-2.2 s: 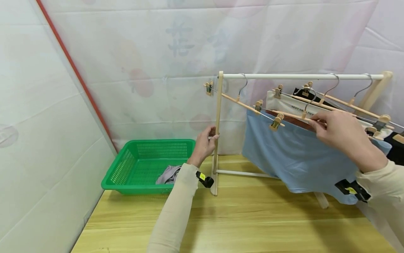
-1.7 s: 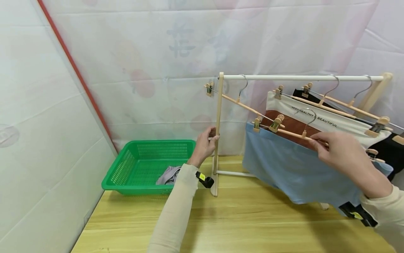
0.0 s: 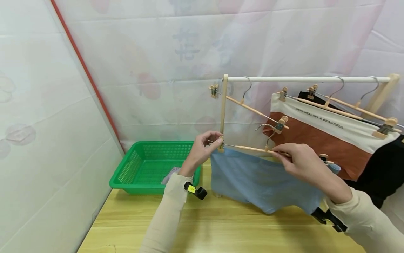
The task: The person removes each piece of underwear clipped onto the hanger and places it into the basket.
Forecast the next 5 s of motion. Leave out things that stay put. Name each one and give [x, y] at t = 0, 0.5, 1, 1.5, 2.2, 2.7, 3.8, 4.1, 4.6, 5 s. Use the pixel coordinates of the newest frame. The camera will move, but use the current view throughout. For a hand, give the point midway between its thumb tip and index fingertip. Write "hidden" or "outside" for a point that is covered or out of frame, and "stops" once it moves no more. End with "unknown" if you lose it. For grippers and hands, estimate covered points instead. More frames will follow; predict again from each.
light blue underwear: [265, 181] [253, 181] [246, 179] [241, 180] [247, 191] [246, 196] [247, 196] stops
wooden clip hanger: [266, 151] [255, 152] [247, 152] [242, 154] [240, 155] [239, 156] [235, 156] [231, 156] stops
left hand: [225, 139] [216, 143] [209, 145] [205, 149] [205, 150] [211, 147] [237, 159] stops
right hand: [276, 157] [263, 157] [255, 156] [250, 158] [249, 159] [247, 159] [243, 160] [256, 154] [271, 159] [272, 158]

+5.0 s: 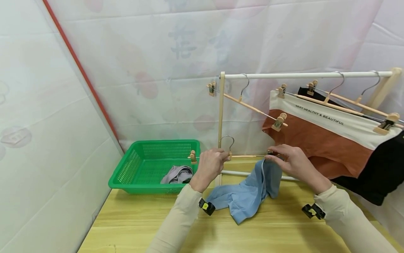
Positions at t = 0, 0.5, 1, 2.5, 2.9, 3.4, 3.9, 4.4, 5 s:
wooden clip hanger: [230, 156] [231, 156] [231, 156] [237, 158] [238, 159] [245, 157] [263, 161] [281, 163] [294, 161]
left hand: [234, 158] [235, 159] [234, 160] [240, 162] [241, 162] [245, 164] [247, 177] [254, 188] [260, 195]
right hand: [272, 156] [273, 157] [272, 156] [242, 164] [244, 164] [251, 163] [268, 165] [285, 167] [300, 165]

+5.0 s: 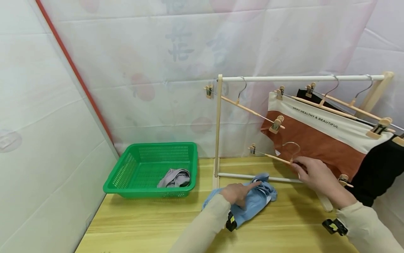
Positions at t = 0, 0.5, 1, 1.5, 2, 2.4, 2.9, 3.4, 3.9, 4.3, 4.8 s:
light blue underwear: [252, 200] [253, 200] [252, 200] [241, 193] [224, 179] [201, 159] [166, 149] [154, 154] [151, 170] stops
wooden clip hanger: [291, 163] [293, 163] [295, 162] [295, 164] [288, 167] [283, 169] [281, 171] [282, 171] [281, 170] [283, 168] [284, 159]
left hand: [258, 196] [255, 207] [253, 198] [242, 187] [217, 171] [190, 153] [158, 144] [145, 152] [148, 152] [171, 141] [210, 129]
right hand: [297, 167] [300, 167] [302, 167] [301, 169] [294, 171] [288, 174] [286, 176] [286, 176] [286, 175] [287, 173] [289, 164]

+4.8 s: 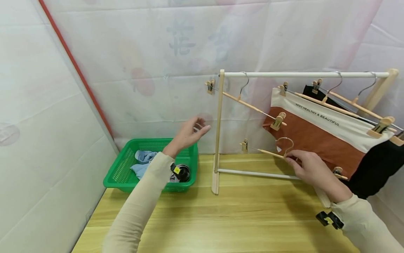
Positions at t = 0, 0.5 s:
wooden clip hanger: [285, 157] [285, 147]
left hand: [211, 126] [224, 117]
right hand: [290, 161] [290, 152]

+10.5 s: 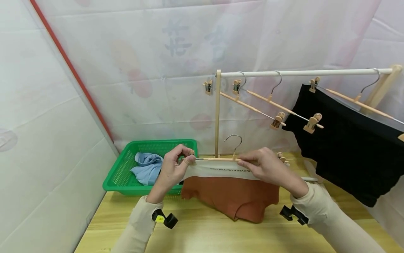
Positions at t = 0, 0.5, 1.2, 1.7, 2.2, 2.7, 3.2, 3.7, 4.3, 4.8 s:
rust-brown underwear with white waistband: [231, 190] [243, 197] [249, 201] [248, 202] [247, 203] [252, 201] [249, 201] [249, 202] [249, 204] [250, 207]
wooden clip hanger: [234, 159] [235, 160] [234, 160] [227, 164] [224, 164] stops
left hand: [197, 158] [198, 159] [213, 159] [227, 168] [225, 167] stops
right hand: [240, 164] [240, 165] [239, 165] [235, 168] [236, 164] [264, 157] [270, 166] [272, 169] [271, 169] [268, 162]

